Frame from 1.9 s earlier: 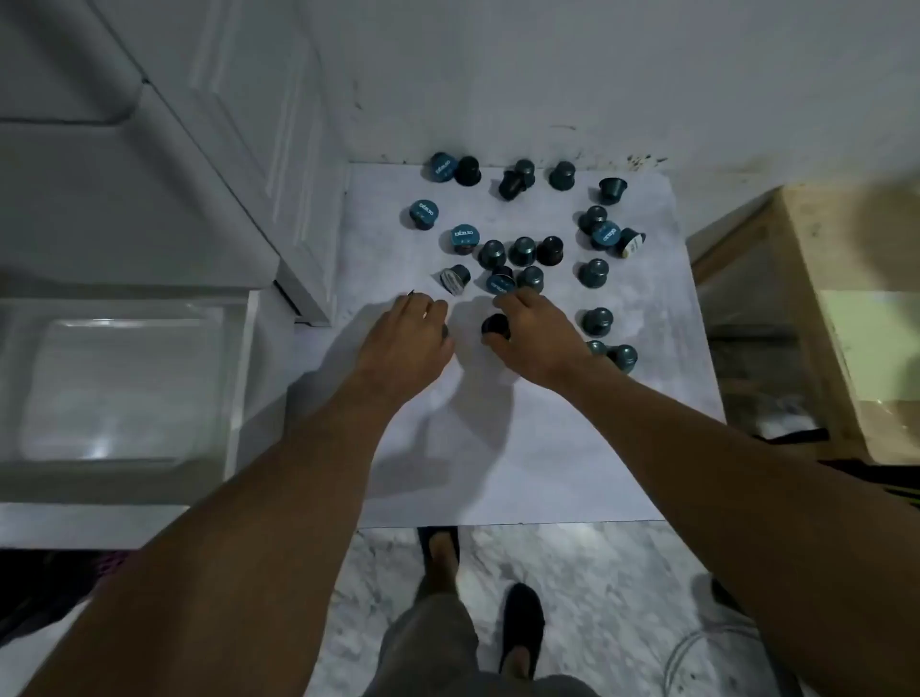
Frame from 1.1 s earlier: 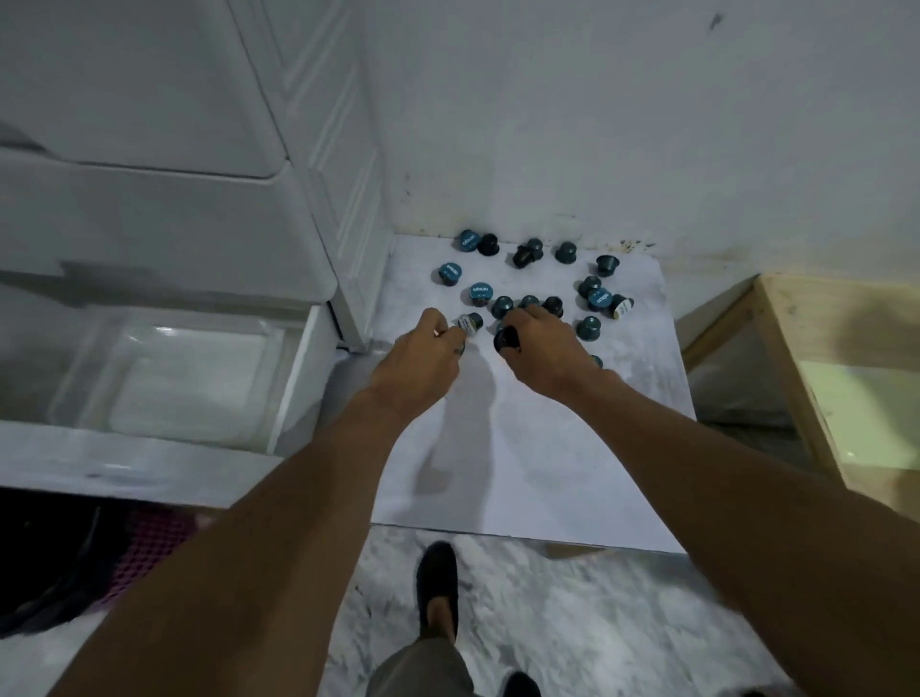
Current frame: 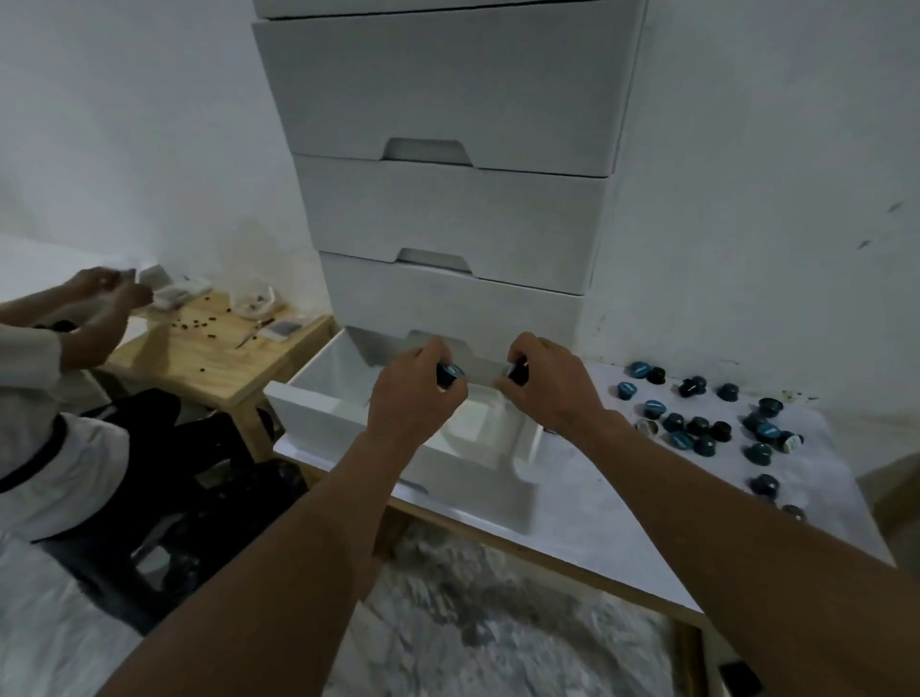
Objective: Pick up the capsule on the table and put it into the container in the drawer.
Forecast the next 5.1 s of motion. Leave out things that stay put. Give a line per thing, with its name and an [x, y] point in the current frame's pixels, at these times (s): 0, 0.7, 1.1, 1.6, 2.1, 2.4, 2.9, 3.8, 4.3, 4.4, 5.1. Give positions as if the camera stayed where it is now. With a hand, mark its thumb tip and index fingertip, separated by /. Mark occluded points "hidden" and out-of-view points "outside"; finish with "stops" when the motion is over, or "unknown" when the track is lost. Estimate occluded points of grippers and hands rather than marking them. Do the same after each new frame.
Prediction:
teal capsule with blue lid: [447, 375] [380, 369] [387, 388] [389, 414] [390, 420] [377, 423] [370, 425] hidden hidden hidden hidden
teal capsule with blue lid: [517, 374] [430, 371] [422, 398] [416, 419] [407, 424] [398, 428] [388, 430] hidden hidden hidden [390, 427]
left hand: [462, 379]/[445, 371] [386, 381]/[386, 365] [387, 393]/[396, 385] [381, 421]/[399, 412] [389, 415]/[397, 414] [379, 420]/[386, 415] [374, 419]/[379, 418] [378, 357]/[387, 334] [477, 404]/[496, 375] [516, 414]/[534, 390] [727, 499]/[728, 469]
right hand: [498, 380]/[517, 365] [423, 384]/[429, 377] [416, 408]/[419, 393] [410, 429]/[414, 414] [411, 422]/[412, 419] [409, 427]/[404, 424] [400, 430]/[393, 426] [440, 374]/[465, 356] [547, 453]/[592, 439] [587, 474]/[631, 463] [810, 523]/[828, 505]

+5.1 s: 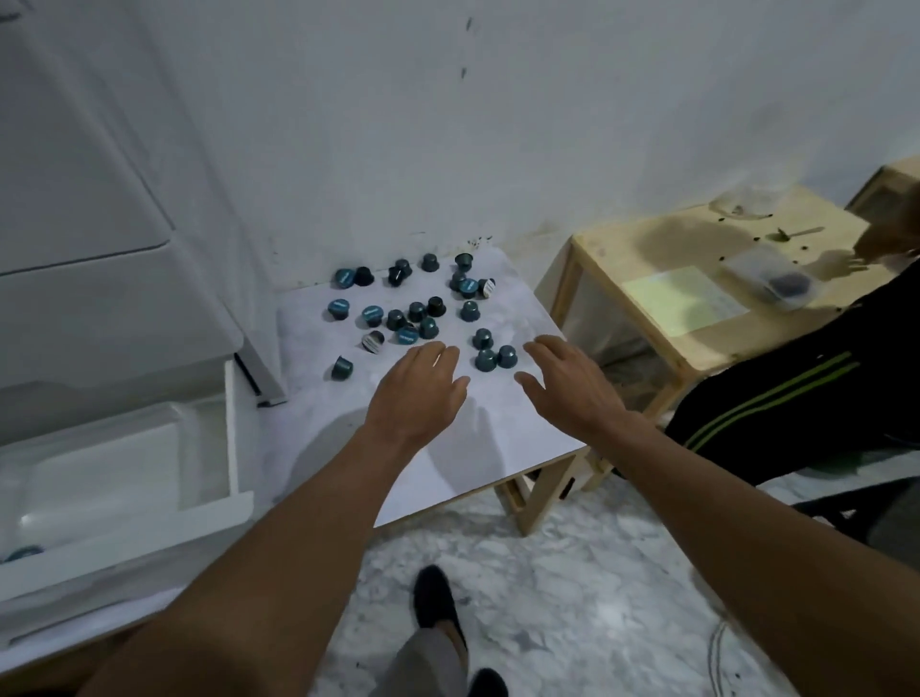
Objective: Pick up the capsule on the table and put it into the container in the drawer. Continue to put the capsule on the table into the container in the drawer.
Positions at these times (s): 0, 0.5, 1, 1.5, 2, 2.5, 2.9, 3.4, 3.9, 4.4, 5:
teal capsule with blue lid: [486, 361] [486, 361] [484, 356] [463, 340] [360, 350] [141, 430] [9, 495] [30, 474] [70, 508] [89, 520] [81, 543]
teal capsule with white lid: [506, 356] [506, 356] [502, 350] [502, 332] [424, 319] [240, 383] [115, 437] [121, 442] [126, 489] [136, 495] [124, 525]
left hand: [458, 387]/[448, 359] [480, 366]/[477, 350] [481, 361]/[477, 351] [466, 347]/[463, 337] [381, 357]/[362, 333] [162, 431]/[129, 428] [21, 511]/outside [33, 492]/[23, 454] [45, 529]/[68, 492] [64, 531]/[88, 498] [54, 536]/[62, 531]
right hand: [519, 371]/[525, 344] [507, 350]/[504, 341] [501, 345]/[500, 344] [505, 334]/[502, 324] [433, 339]/[405, 309] [232, 398]/[248, 375] [96, 468]/[89, 415] [120, 460]/[97, 437] [107, 502]/[103, 483] [111, 512]/[116, 482] [105, 518]/[106, 513]

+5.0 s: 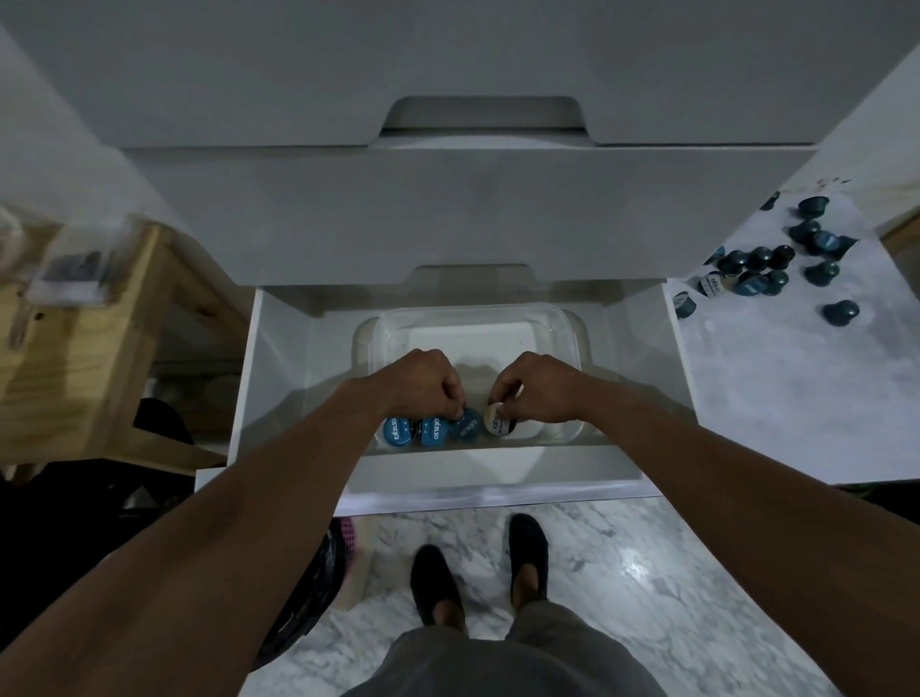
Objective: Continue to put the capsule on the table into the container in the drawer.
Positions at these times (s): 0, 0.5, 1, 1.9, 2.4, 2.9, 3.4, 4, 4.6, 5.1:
teal capsule with blue lid: [821, 273] [821, 273] [821, 273] [821, 273] [821, 273] [821, 273] [824, 281] [884, 282] outside outside
teal capsule with white lid: [839, 312] [839, 312] [839, 312] [839, 312] [839, 312] [839, 312] [856, 301] outside outside outside
left hand: [458, 414]/[462, 412] [460, 406]/[464, 396] [498, 364]/[489, 325] outside [889, 268]/[871, 251] [858, 262]/[856, 245] [824, 276]/[834, 270] [916, 293]/outside outside outside
right hand: [500, 411]/[492, 404] [498, 405]/[489, 400] [557, 364]/[563, 334] outside outside [857, 295]/[850, 282] [877, 291]/[864, 287] outside outside outside

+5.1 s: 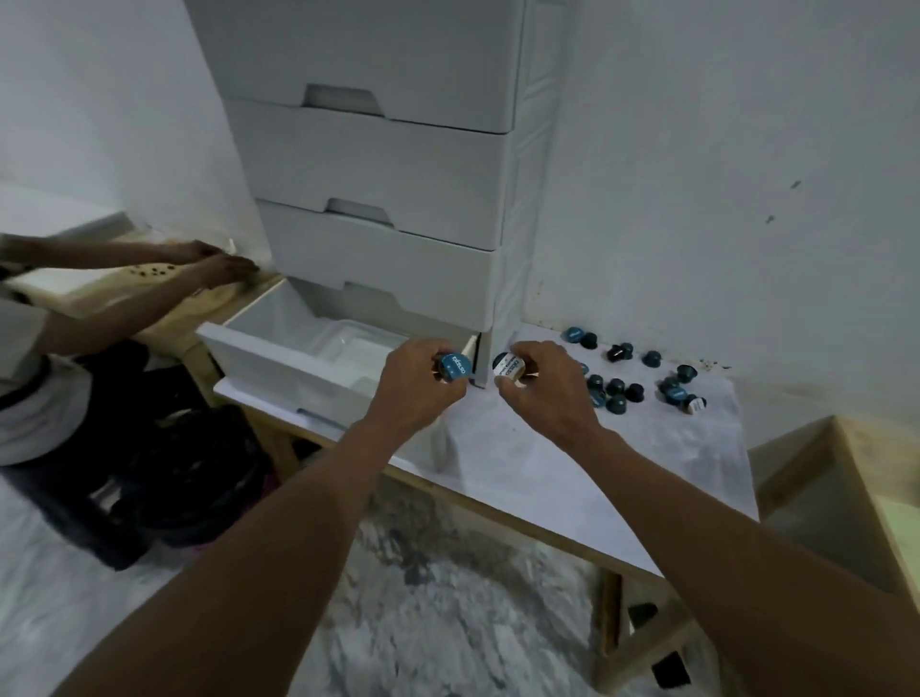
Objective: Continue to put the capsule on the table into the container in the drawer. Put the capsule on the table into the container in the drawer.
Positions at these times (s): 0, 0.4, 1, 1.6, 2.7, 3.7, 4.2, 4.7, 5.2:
teal capsule with blue lid: [454, 366] [364, 339] [332, 326] [365, 356] [371, 383] [369, 396] stops
teal capsule with white lid: [509, 366] [410, 340] [367, 330] [386, 365] [387, 378] [385, 399] stops
left hand: [465, 382]/[456, 357] [369, 350]/[364, 324] [328, 333]/[336, 317] [357, 362]/[371, 349] [369, 372]/[379, 372] [364, 386]/[376, 388] [362, 383]/[374, 382] [359, 329]/[367, 320] [400, 350]/[415, 329]
right hand: [499, 380]/[512, 349] [396, 351]/[407, 328] [352, 336]/[362, 320] [375, 365]/[382, 353] [381, 371]/[382, 362] [384, 384]/[381, 386] [385, 379]/[384, 380] [402, 340]/[417, 340] [450, 390]/[477, 378]

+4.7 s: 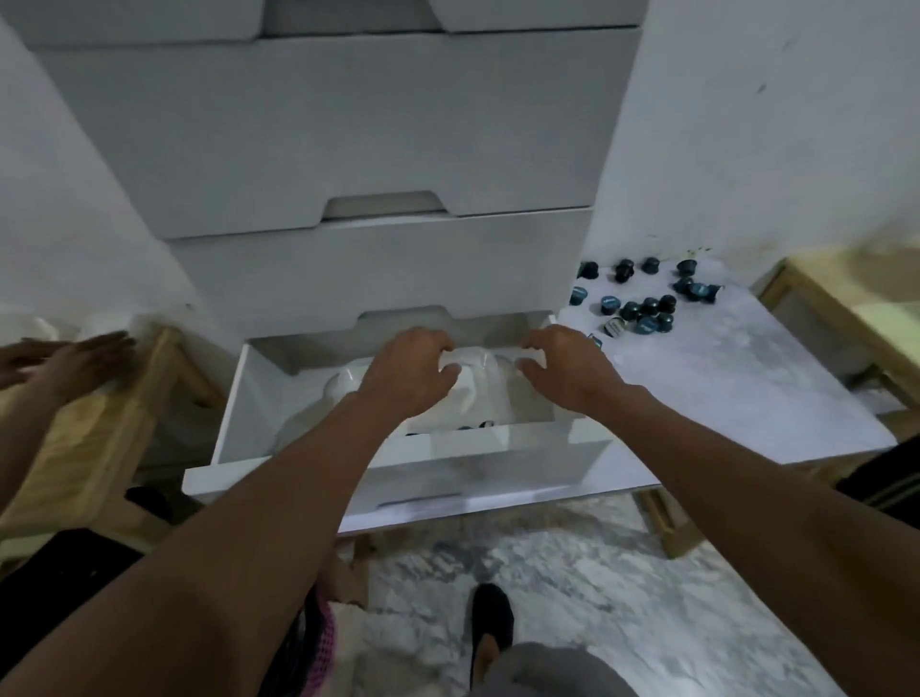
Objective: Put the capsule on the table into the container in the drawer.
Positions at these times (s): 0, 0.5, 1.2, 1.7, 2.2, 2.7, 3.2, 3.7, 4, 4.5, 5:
teal capsule with white lid: [594, 341] [594, 341] [594, 341] [594, 341] [595, 344] [596, 348] [611, 311] [674, 290] [711, 327] [592, 425] [418, 436]
teal capsule with white lid: [614, 328] [614, 328] [614, 328] [614, 328] [613, 328] [609, 323] [642, 298] [708, 281] [733, 305] [634, 370] [484, 394]
left hand: [456, 364]/[449, 347] [624, 377]/[619, 340] [718, 369]/[696, 342] [637, 341]/[625, 329] [604, 346]/[593, 332] [598, 369]/[596, 358] [622, 312]/[611, 295] [699, 295]/[660, 269] [728, 335]/[698, 310] [611, 423]/[568, 402] [444, 437]/[403, 406]
right hand: [522, 355]/[527, 345] [688, 397]/[698, 367] [798, 357]/[787, 326] [670, 326]/[658, 306] [626, 326]/[609, 320] [620, 321]/[601, 318] [641, 311]/[625, 288] [705, 299]/[690, 271] [732, 328]/[707, 294] [629, 404]/[600, 358] [479, 421]/[457, 373]

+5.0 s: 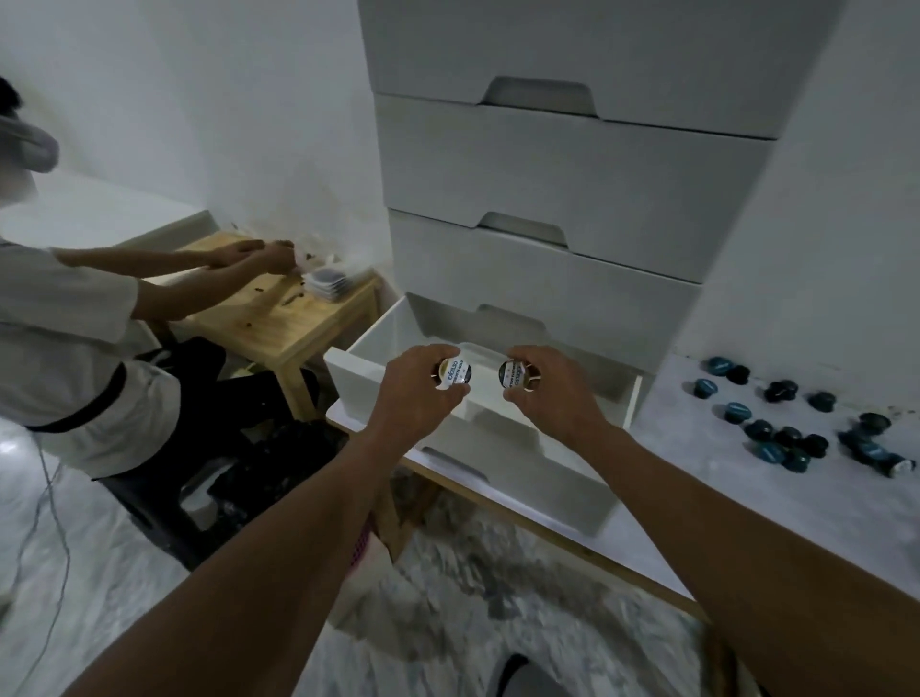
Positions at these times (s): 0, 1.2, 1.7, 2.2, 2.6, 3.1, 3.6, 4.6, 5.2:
teal capsule with white lid: [515, 375] [484, 388] [484, 387] [479, 389] [466, 388] [462, 390] stops
left hand: [470, 385]/[457, 353] [454, 384]/[469, 371] [456, 389]/[473, 369] [455, 386]/[464, 377] [449, 382]/[458, 374] [445, 381]/[461, 371] [439, 339]/[442, 324] [616, 420]/[633, 386] [827, 474]/[827, 436]
right hand: [504, 395]/[508, 356] [480, 400]/[486, 377] [474, 389]/[487, 375] [480, 390]/[483, 382] [469, 390]/[472, 382] [466, 392]/[470, 383] [481, 357]/[494, 349] [696, 455]/[743, 434] outside

